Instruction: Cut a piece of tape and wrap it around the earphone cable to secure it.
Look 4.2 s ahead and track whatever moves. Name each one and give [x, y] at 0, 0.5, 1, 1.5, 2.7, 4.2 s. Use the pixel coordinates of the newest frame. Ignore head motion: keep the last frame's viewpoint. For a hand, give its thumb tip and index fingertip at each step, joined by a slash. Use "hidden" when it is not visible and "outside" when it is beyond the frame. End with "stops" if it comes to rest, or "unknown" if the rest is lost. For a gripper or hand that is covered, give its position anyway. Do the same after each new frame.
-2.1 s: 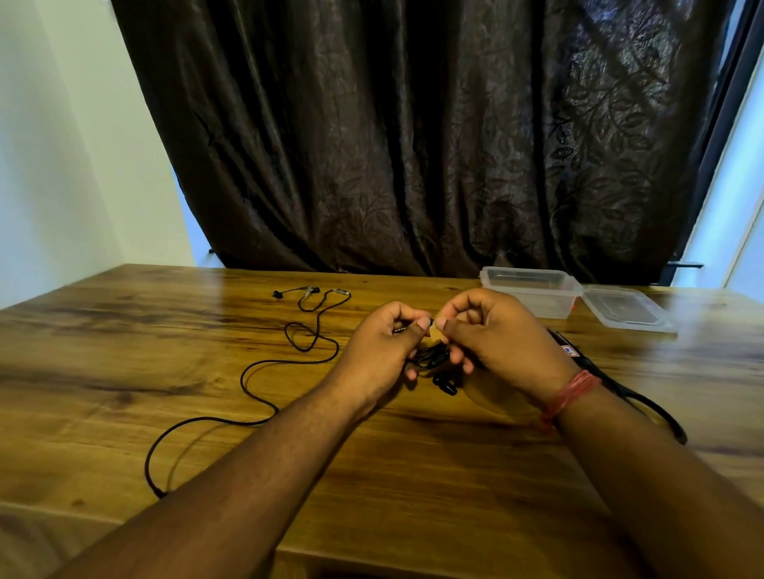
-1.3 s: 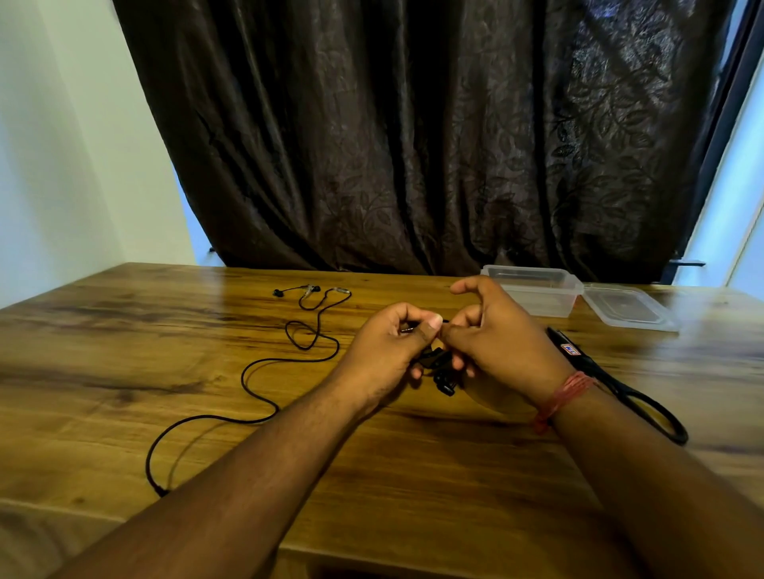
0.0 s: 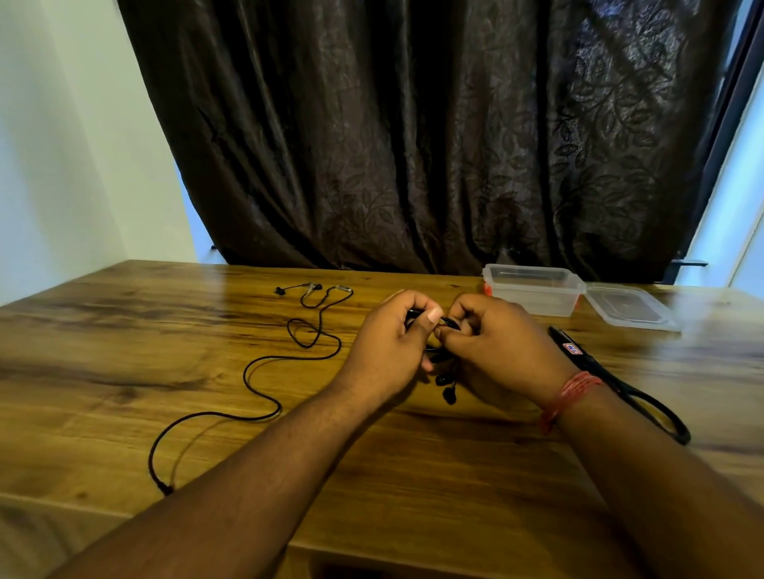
coiled black earphones: [438, 350] [442, 347] [444, 339] [453, 339] [445, 342] [442, 349]
right hand: [436, 332]/[448, 330] [439, 328]/[427, 301] [446, 324]/[434, 311] [451, 313]/[449, 301] [447, 304]/[460, 281] [444, 324]/[442, 317]

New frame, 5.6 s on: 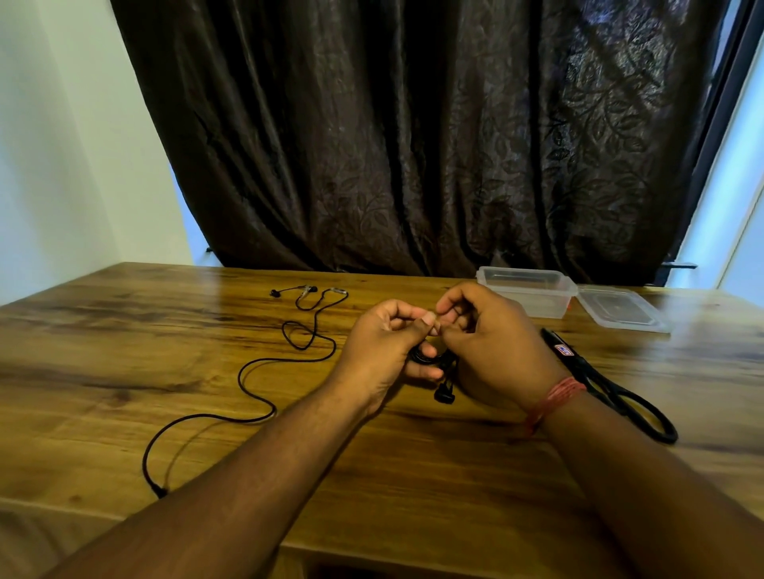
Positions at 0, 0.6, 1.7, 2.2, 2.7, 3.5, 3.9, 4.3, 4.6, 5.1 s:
left hand: [433, 316]/[429, 318] [419, 312]/[427, 310] [438, 312]/[439, 309] [438, 313]/[441, 312] [438, 317]/[442, 316] [436, 328]/[439, 330] [439, 328]/[440, 327] [435, 322]/[436, 321] [435, 325]/[438, 327] [436, 331]/[438, 333]
right hand: [442, 327]/[437, 314] [442, 307]/[437, 299] [452, 301]/[451, 292] [455, 298]/[444, 293] [454, 308]/[440, 298] [452, 325]/[444, 323] [459, 321]/[457, 322] [463, 306]/[450, 297] [453, 322]/[444, 313] [456, 329]/[447, 322]

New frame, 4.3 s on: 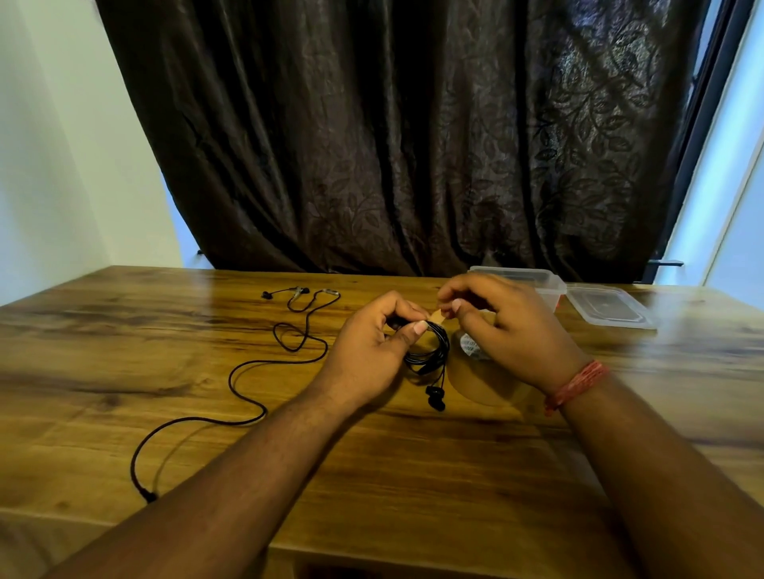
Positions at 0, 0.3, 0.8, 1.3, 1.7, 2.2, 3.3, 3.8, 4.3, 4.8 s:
left hand: [424, 322]/[424, 321] [424, 324]/[426, 326] [425, 330]/[427, 332] [422, 329]/[422, 332] [427, 328]/[427, 328] [434, 327]/[432, 325] [419, 314]/[412, 317] [420, 319]/[416, 316] [411, 315]/[411, 311] [429, 328]/[425, 320]
right hand: [451, 305]/[438, 297] [441, 321]/[432, 312] [444, 328]/[436, 321] [440, 325]/[431, 320] [437, 317]/[432, 306] [442, 305]/[437, 296] [440, 309]/[434, 280] [428, 320]/[420, 315] [426, 322]/[417, 318] [431, 321]/[427, 312]

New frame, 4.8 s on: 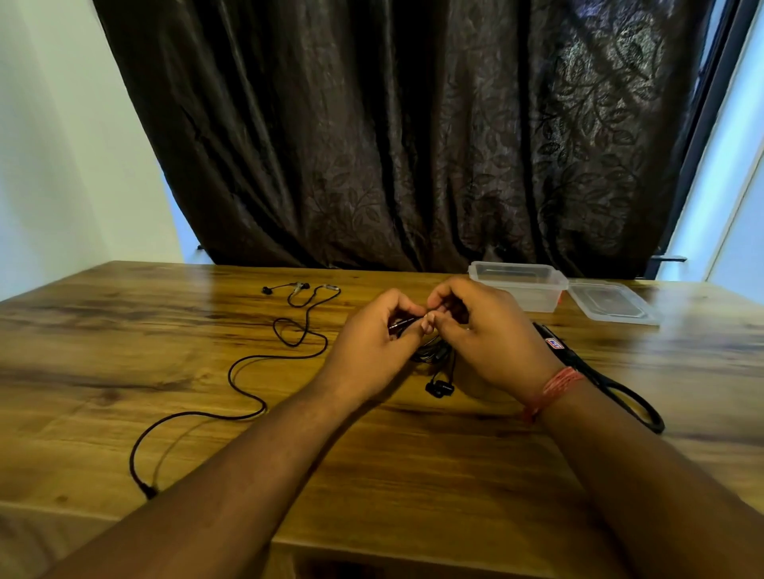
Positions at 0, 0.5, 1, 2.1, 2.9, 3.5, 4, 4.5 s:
coiled black earphones: [431, 345] [434, 343] [430, 334] [439, 342] [428, 304] [431, 322] [425, 320] [431, 332]
left hand: [430, 323]/[426, 315] [425, 316]/[425, 311] [412, 312]/[417, 307] [418, 314]/[434, 331] [402, 306]/[422, 309] [414, 303]/[422, 300] [415, 308]/[415, 302] [417, 315]/[421, 313]
right hand: [432, 316]/[427, 307] [433, 309]/[432, 303] [439, 303]/[431, 295] [434, 298]/[439, 288] [448, 293]/[438, 286] [444, 303]/[430, 295] [431, 312]/[430, 295] [428, 315]/[426, 308]

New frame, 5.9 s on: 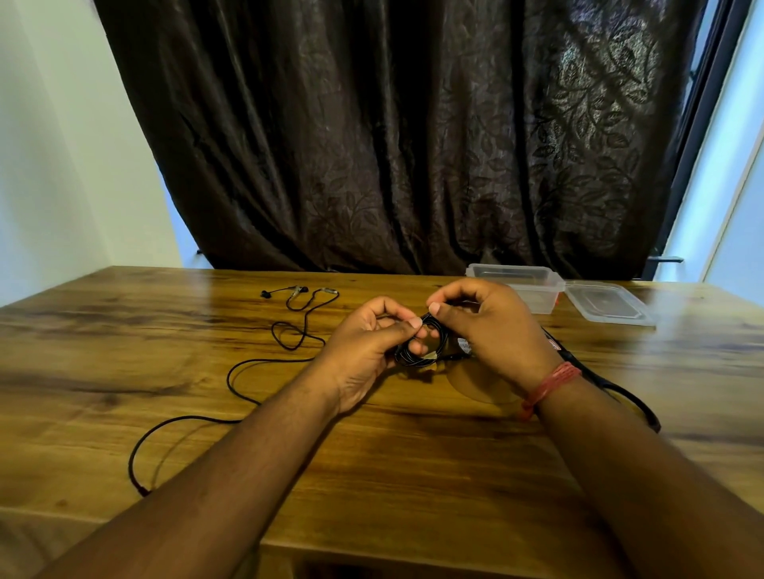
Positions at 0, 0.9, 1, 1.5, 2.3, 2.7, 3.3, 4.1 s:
coiled black earphones: [424, 340] [419, 339] [417, 338] [408, 332] [415, 345] [421, 343] [423, 342] [421, 350]
left hand: [419, 324]/[417, 318] [411, 326]/[416, 323] [410, 324]/[413, 320] [394, 319]/[407, 306] [407, 331]/[426, 321] [408, 334]/[424, 324] [413, 324]/[427, 318] [415, 315]/[415, 324]
right hand: [431, 305]/[429, 304] [424, 322]/[422, 318] [424, 321]/[421, 316] [429, 305]/[429, 297] [420, 322]/[414, 299] [434, 315]/[423, 314] [439, 298]/[428, 302] [423, 328]/[421, 324]

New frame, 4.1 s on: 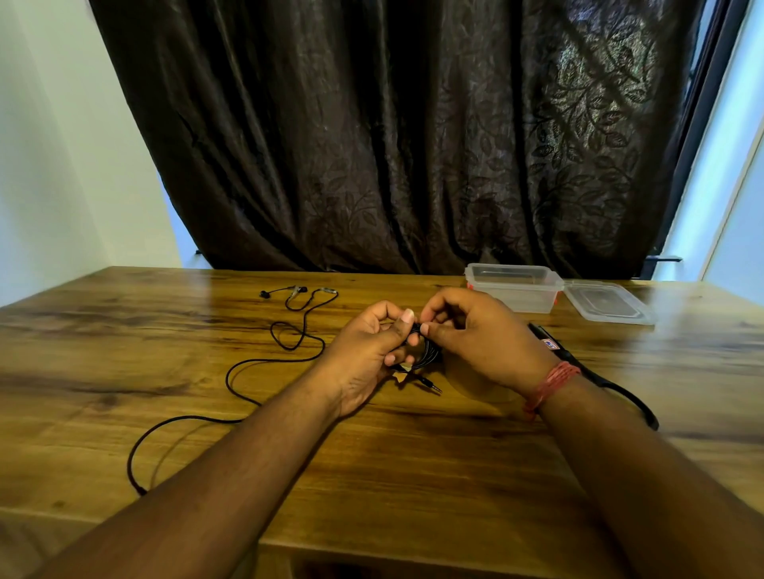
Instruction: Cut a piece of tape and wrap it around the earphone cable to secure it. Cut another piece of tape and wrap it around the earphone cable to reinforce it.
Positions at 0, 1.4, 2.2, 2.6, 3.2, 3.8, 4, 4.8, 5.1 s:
coiled black earphones: [419, 350] [414, 347] [421, 346] [393, 329] [389, 326] [387, 318] [382, 318] [392, 335] [388, 334]
brown tape roll: [479, 375] [479, 375] [479, 375] [479, 375] [479, 375] [479, 375] [479, 375] [445, 340] [442, 340]
left hand: [413, 315]/[413, 324] [405, 316]/[414, 317] [406, 324]/[422, 332] [376, 307]/[396, 308] [372, 303]/[389, 303] [373, 305]/[386, 297] [368, 302]/[385, 298] [406, 323]/[413, 325] [408, 323]/[410, 330]
right hand: [421, 328]/[419, 323] [418, 327]/[421, 323] [424, 322]/[419, 319] [443, 342]/[469, 336] [411, 357]/[422, 330] [391, 353]/[392, 340] [407, 333]/[413, 329] [456, 343]/[450, 346] [454, 340]/[442, 341]

